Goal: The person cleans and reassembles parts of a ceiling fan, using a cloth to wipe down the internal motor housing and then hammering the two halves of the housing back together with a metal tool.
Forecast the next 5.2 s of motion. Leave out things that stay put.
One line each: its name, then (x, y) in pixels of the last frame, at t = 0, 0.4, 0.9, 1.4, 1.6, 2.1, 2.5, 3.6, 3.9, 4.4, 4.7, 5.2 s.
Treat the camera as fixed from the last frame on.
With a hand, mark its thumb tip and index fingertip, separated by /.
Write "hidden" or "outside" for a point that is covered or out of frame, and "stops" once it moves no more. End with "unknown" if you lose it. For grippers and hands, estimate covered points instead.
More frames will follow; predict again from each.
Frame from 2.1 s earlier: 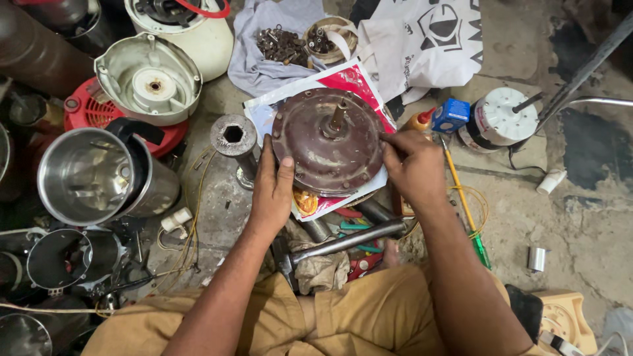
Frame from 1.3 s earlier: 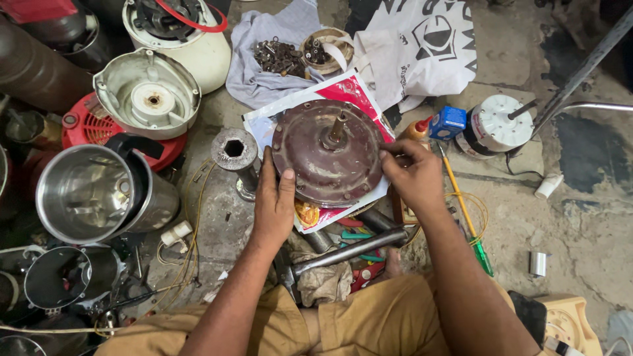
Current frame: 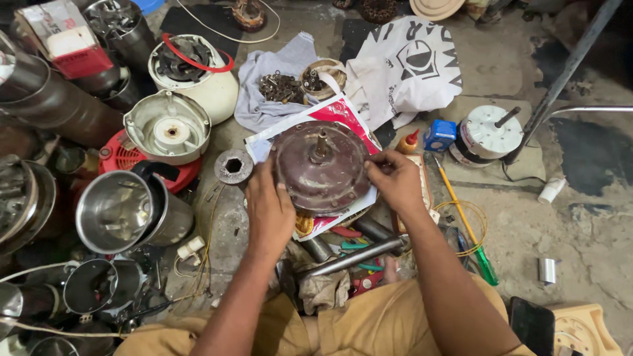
maroon ceiling fan motor housing: (320, 166) (324, 166) (331, 171) (291, 255) (258, 281) (249, 280) (246, 282) (259, 278) (280, 268) (310, 278) (323, 193) (324, 173)
metal-handled hammer: (338, 264) (338, 264) (338, 264) (338, 264) (338, 264) (340, 286) (364, 297) (377, 310) (373, 350) (331, 330) stops
dirty beige rag: (323, 289) (323, 289) (323, 289) (323, 289) (323, 289) (323, 289) (323, 289) (359, 301) (369, 322) (337, 314) stops
left hand: (281, 186)/(269, 161) (337, 152)/(296, 119) (335, 151)/(308, 124) (284, 233)/(255, 205) (228, 262)/(213, 240) (202, 280)/(218, 251) (199, 284)/(213, 255) (215, 279)/(228, 254) (238, 271)/(245, 249) (288, 260)/(267, 240) (337, 192)/(298, 150) (330, 156)/(321, 134)
right hand: (367, 165)/(370, 160) (372, 159)/(363, 164) (368, 158)/(374, 142) (330, 236)/(340, 224) (293, 249)/(304, 223) (342, 299)/(327, 275) (362, 320)/(356, 292) (357, 321)/(364, 280) outside/(359, 320) (362, 281)/(352, 261) (359, 214)/(356, 194) (360, 191)/(360, 179)

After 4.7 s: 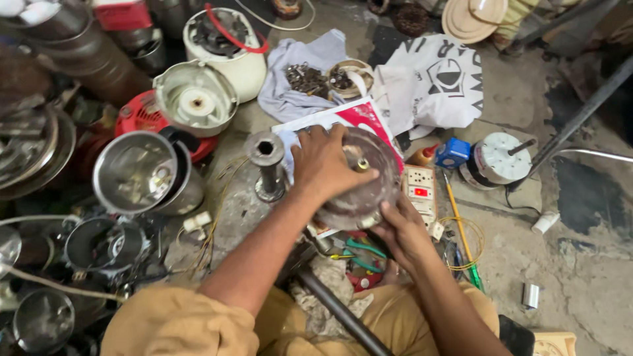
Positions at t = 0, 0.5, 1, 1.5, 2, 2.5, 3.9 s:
maroon ceiling fan motor housing: (354, 178) (357, 160) (362, 159) (344, 177) stops
left hand: (373, 179)/(340, 132) (371, 143)/(367, 120) (384, 138)/(359, 133) outside outside outside (278, 177)/(268, 155)
right hand: (385, 205)/(382, 186) (387, 183)/(384, 173) (391, 184)/(393, 172) (276, 274)/(275, 266) (200, 259)/(199, 251) (203, 262)/(201, 256) (408, 163)/(409, 157)

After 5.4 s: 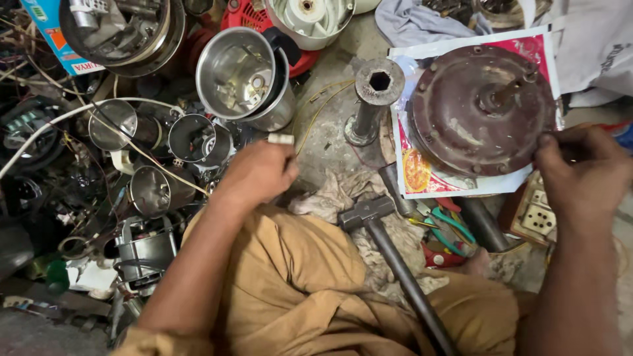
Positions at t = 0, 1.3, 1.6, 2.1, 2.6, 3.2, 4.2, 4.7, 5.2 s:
maroon ceiling fan motor housing: (482, 110) (481, 93) (488, 96) (460, 102) (456, 103) (478, 89) (465, 97) (469, 95) (469, 105)
white and red printed packet: (473, 112) (473, 112) (473, 112) (473, 112) (473, 112) (474, 92) (478, 105) (491, 98) (480, 105)
left hand: (292, 163)/(286, 161) (496, 149)/(476, 140) (513, 74)/(494, 51) (493, 71)/(507, 46) (491, 72)/(511, 51) (432, 121)/(404, 95) (413, 86)/(408, 64) (404, 110)/(405, 95) (311, 154)/(311, 144)
right hand: (548, 142)/(556, 148) (494, 128)/(487, 130) (585, 103)/(563, 104) (532, 104)/(528, 110) (527, 109)/(523, 107) (573, 120)/(574, 111) (543, 104)/(551, 95) (541, 112)/(553, 102) (539, 123)/(550, 118)

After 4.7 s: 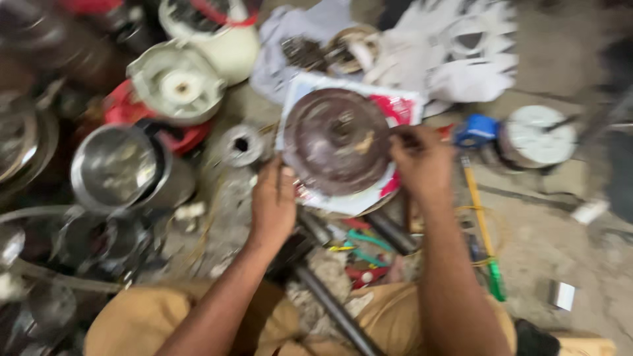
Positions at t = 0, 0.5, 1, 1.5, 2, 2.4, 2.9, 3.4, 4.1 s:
left hand: (285, 169)/(285, 155) (229, 223)/(229, 212) (242, 218)/(238, 206) (245, 218)/(239, 206) (242, 217)/(235, 205) (239, 211)/(236, 200) (310, 206)/(276, 162) (319, 201)/(280, 156) (232, 208)/(230, 204)
right hand: (394, 142)/(399, 132) (398, 149)/(404, 144) (394, 153)/(398, 147) (393, 150)/(397, 147) (397, 151)/(401, 147) (398, 153)/(402, 151) (396, 158)/(399, 153) (395, 156)/(401, 158) (414, 142)/(418, 138)

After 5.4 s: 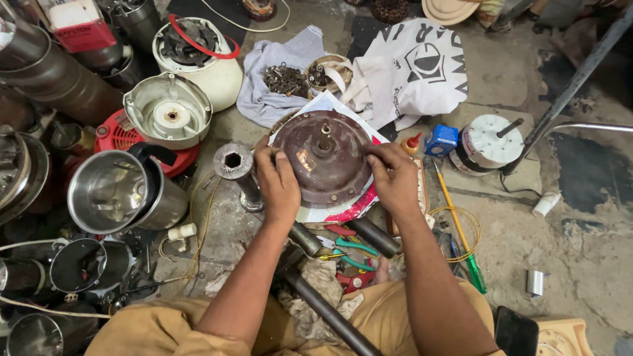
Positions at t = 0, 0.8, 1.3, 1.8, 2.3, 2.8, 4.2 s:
left hand: (281, 154)/(277, 150) (312, 225)/(311, 214) (305, 192)/(300, 185) (309, 203)/(307, 197) (316, 203)/(315, 197) (287, 211)/(298, 213) (225, 246)/(219, 233)
right hand: (371, 158)/(367, 147) (374, 160)/(374, 154) (367, 163)/(377, 157) (366, 163)/(374, 147) (377, 159)/(377, 149) (301, 225)/(300, 202) (373, 171)/(375, 163)

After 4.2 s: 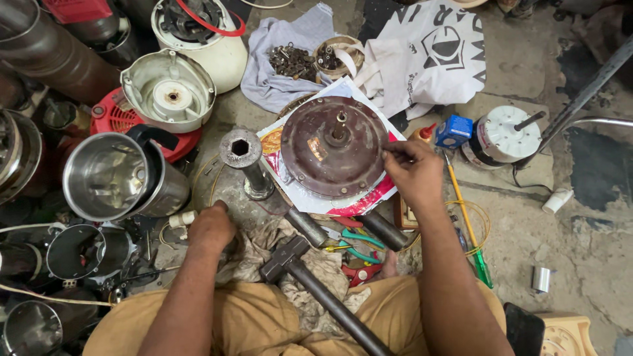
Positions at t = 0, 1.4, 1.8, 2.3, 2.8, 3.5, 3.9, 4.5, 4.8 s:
maroon ceiling fan motor housing: (334, 147) (336, 143) (337, 143) (336, 150) (336, 133) (329, 150) (329, 146) (330, 144) (331, 141)
white and red printed packet: (334, 149) (334, 149) (334, 149) (334, 149) (337, 136) (338, 156) (334, 152) stops
small yellow screwdriver: (336, 248) (336, 248) (336, 248) (336, 248) (336, 248) hidden hidden (382, 236) (396, 176)
left hand: (228, 224)/(222, 211) (244, 222)/(234, 208) (246, 212)/(236, 207) (303, 182)/(294, 179) (293, 141)/(278, 126) (304, 160)/(274, 142) (285, 144)/(278, 126) (284, 140)/(278, 124) (283, 137)/(277, 121)
right hand: (386, 154)/(388, 146) (386, 149)/(394, 150) (387, 149)/(391, 146) (386, 153)/(390, 152) (404, 143)/(405, 146) (333, 257)/(331, 251) (335, 257)/(333, 248) (374, 242)/(376, 221) (391, 178)/(425, 132)

